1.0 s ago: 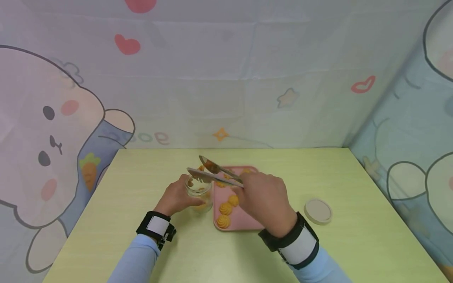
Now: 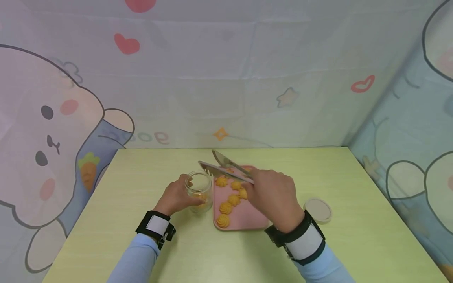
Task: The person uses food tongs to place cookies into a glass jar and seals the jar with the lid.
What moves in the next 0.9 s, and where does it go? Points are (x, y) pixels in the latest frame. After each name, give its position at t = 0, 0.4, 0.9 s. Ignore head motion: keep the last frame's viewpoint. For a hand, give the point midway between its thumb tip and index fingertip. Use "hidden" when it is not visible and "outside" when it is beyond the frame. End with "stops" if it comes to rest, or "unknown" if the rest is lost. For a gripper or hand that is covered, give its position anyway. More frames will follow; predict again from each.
metal food tongs: (229, 170) (236, 168) (246, 177)
right hand: (248, 178) (259, 182) (266, 187)

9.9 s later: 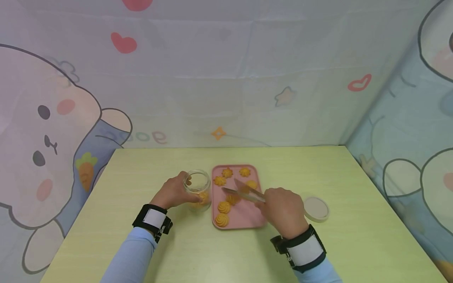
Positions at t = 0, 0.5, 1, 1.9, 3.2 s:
metal food tongs: (247, 193) (246, 196) (242, 191) (242, 190) (241, 186)
yellow swirl cookie: (232, 200) (232, 200) (230, 190) (229, 190) (229, 184)

